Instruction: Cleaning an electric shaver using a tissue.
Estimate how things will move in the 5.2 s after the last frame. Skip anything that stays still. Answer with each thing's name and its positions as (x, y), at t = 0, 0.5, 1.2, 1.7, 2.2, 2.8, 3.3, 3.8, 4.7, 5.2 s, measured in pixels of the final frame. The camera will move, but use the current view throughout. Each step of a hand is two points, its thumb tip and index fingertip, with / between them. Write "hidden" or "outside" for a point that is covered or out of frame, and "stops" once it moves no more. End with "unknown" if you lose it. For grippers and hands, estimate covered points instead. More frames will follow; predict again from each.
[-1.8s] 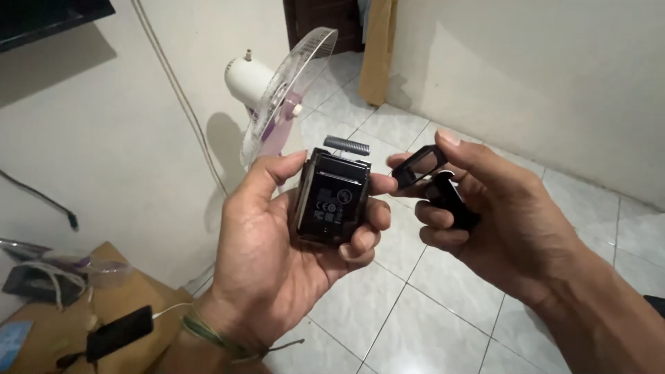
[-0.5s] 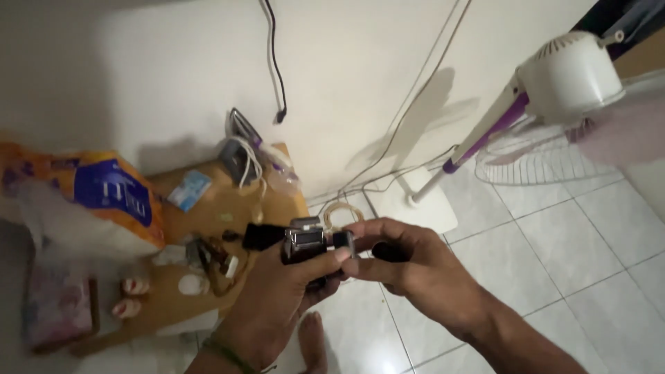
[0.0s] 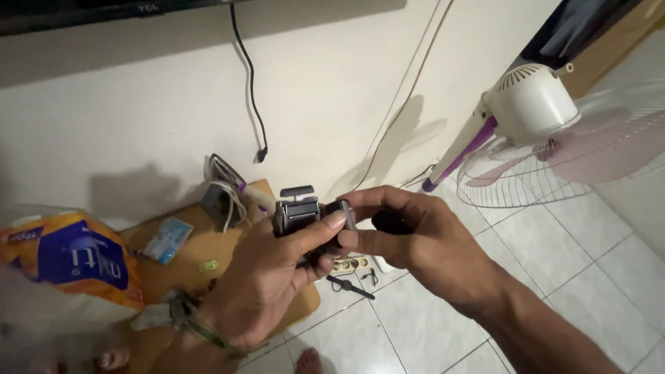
black electric shaver body: (301, 225) (275, 252) (275, 278) (371, 367) outside outside outside outside outside outside
black shaver foil head frame: (341, 220) (301, 250) (309, 270) (407, 329) (391, 341) (368, 359) outside outside outside outside
dark plastic shaver cap: (391, 222) (346, 239) (370, 273) (478, 311) (458, 305) (429, 298) (189, 356) outside hidden hidden
left hand: (335, 215)/(343, 222) (295, 238)/(307, 247) (310, 268)/(317, 263) (398, 333)/(401, 316) outside outside/(347, 360) outside outside outside outside
right hand: (351, 237)/(340, 210) (313, 257)/(308, 231) (352, 238)/(334, 258) (430, 315)/(415, 321) (463, 357)/(457, 371) (378, 359)/(347, 321) outside outside outside (49, 268)/(86, 251)

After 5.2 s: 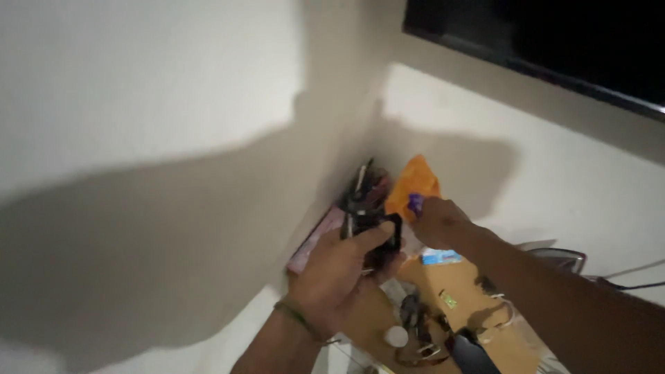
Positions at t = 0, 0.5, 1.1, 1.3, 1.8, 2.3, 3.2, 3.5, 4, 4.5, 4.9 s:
black electric shaver body: (366, 231) (336, 246) (321, 242) (322, 241) (341, 208) (346, 237) outside outside hidden hidden hidden
black shaver foil head frame: (393, 234) (366, 246) (348, 240) (350, 239) (371, 208) (380, 235) outside hidden hidden hidden hidden
white tissue sheet: hidden hidden hidden hidden (427, 174) (452, 172) outside outside hidden hidden outside
left hand: (386, 226)/(391, 228) (357, 241)/(365, 247) (340, 234)/(347, 242) (339, 230)/(347, 240) (363, 203)/(371, 208) (372, 229)/(381, 238) outside unknown
right hand: (409, 218)/(427, 225) (393, 225)/(410, 229) (398, 205)/(412, 210) (406, 202)/(416, 197) (467, 140)/(465, 153) (515, 145)/(507, 135) outside unknown

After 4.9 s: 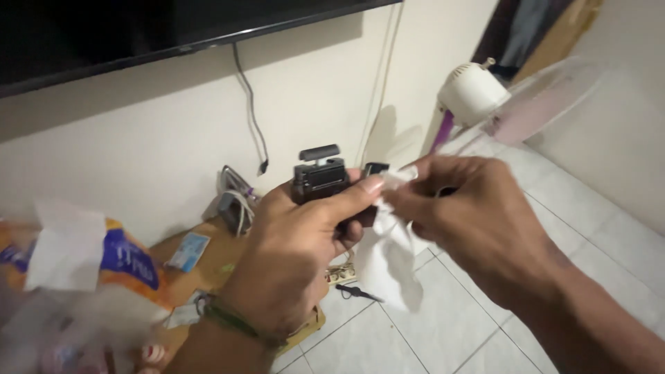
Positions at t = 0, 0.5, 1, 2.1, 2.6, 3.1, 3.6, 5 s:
black electric shaver body: (322, 188) (304, 197) (274, 174) (171, 138) (151, 131) (176, 140) (201, 166) (213, 213)
black shaver foil head frame: (374, 187) (348, 208) (323, 182) (231, 113) (211, 104) (234, 128) (255, 162) (275, 213)
dark plastic shaver cap: hidden hidden (390, 231) (376, 224) (353, 226) (340, 164) (337, 190) (329, 247)
white tissue sheet: (393, 239) (366, 250) (338, 234) (340, 165) (314, 182) (288, 167) (289, 221) (302, 242)
left hand: (369, 185)/(370, 191) (346, 205)/(348, 209) (313, 189)/(325, 199) (187, 101)/(248, 121) (168, 94)/(240, 118) (207, 126)/(245, 136) (238, 150)/(266, 174) (243, 205)/(259, 218)
right hand: (393, 205)/(397, 203) (377, 206)/(383, 204) (343, 216)/(344, 195) (358, 145)/(331, 133) (359, 100)/(309, 154) (271, 134)/(291, 127) (276, 180)/(280, 183) (296, 185)/(280, 196)

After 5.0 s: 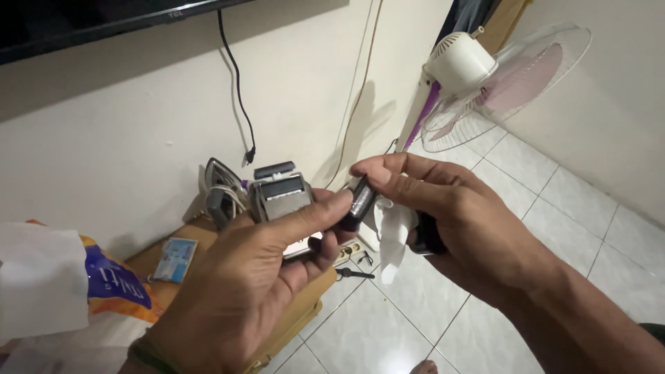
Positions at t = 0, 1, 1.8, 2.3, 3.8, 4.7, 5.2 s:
black electric shaver body: (286, 211) (485, 110) (574, 100) (503, 132) (438, 162) (443, 134) (425, 130)
black shaver foil head frame: (359, 203) (554, 141) hidden hidden hidden hidden hidden
dark plastic shaver cap: (428, 233) (652, 209) outside outside (655, 178) outside outside
white tissue sheet: (393, 231) (608, 164) outside (613, 107) (537, 170) (595, 173) (576, 182)
left hand: (326, 197)/(339, 211) (559, 140)/(533, 137) (599, 127)/(576, 106) (500, 165)/(487, 131) (436, 191)/(426, 170) (435, 170)/(429, 124) (427, 166)/(419, 121)
right hand: (383, 167)/(350, 183) (617, 118)/(594, 113) outside (629, 59)/(623, 47) (551, 127)/(536, 108) (572, 112)/(565, 92) (559, 116)/(552, 101)

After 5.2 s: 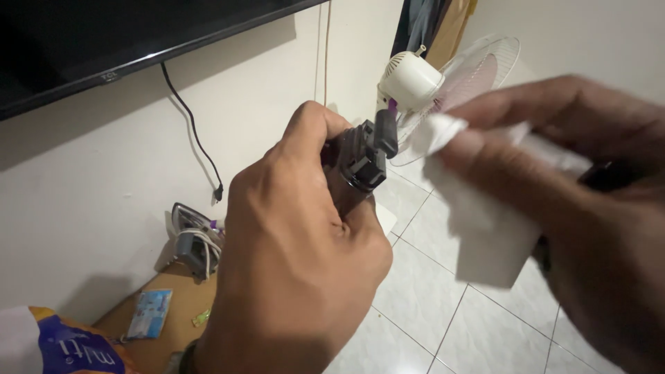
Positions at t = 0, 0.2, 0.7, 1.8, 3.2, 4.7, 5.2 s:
black electric shaver body: (353, 166) (359, 165) (354, 169) (342, 198) (337, 197) (334, 194) (327, 197)
dark plastic shaver cap: (592, 192) (592, 156) (553, 154) (568, 158) (524, 185) (477, 220) (521, 234)
white tissue sheet: (490, 203) (472, 162) (446, 176) (453, 179) (427, 197) (399, 212) (505, 161)
left hand: (361, 200)/(347, 159) (366, 197)/(351, 161) (357, 199)/(345, 171) (345, 224)/(333, 181) (309, 238)/(321, 192) (358, 221)/(344, 201) (367, 209)/(351, 206)
right hand: (463, 145)/(459, 129) (456, 102)/(456, 81) (414, 118)/(420, 107) (429, 119)/(432, 104) (419, 150)/(371, 156) (389, 183)/(384, 167) (507, 156)/(470, 173)

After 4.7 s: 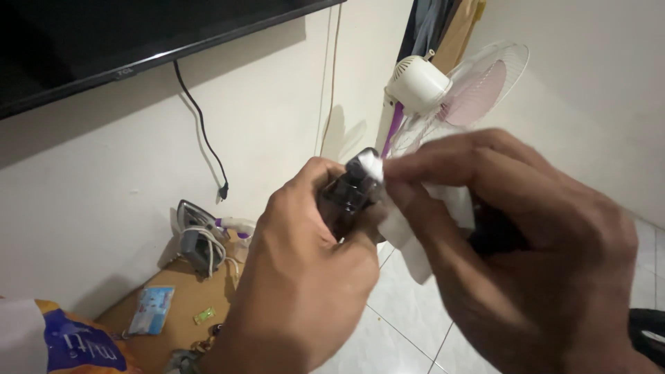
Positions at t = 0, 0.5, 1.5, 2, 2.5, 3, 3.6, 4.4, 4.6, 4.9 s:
black electric shaver body: (346, 197) (340, 200) (359, 205) (348, 199) (340, 197) (339, 195) (341, 197) (466, 214) (546, 222) outside
black shaver foil head frame: hidden (378, 211) hidden hidden (385, 240) hidden hidden hidden hidden hidden
dark plastic shaver cap: (496, 229) (533, 242) (562, 196) (520, 230) (543, 206) (512, 244) (505, 237) outside outside outside
white tissue sheet: (416, 218) (517, 169) (438, 201) (418, 228) (429, 214) (400, 211) (410, 215) (578, 237) outside outside
left hand: (370, 225)/(355, 205) (380, 213)/(363, 210) (372, 227)/(355, 209) (382, 223)/(382, 206) (384, 217)/(377, 221) (377, 225)/(378, 202) (373, 227)/(364, 203) (507, 244)/(507, 217) (583, 260)/(575, 227) outside
right hand: (406, 189)/(402, 173) (521, 164)/(481, 180) (434, 155)/(420, 133) (419, 205)/(419, 187) (432, 177)/(417, 154) (416, 186)/(376, 166) (428, 179)/(388, 166) (562, 212)/(571, 184) outside outside

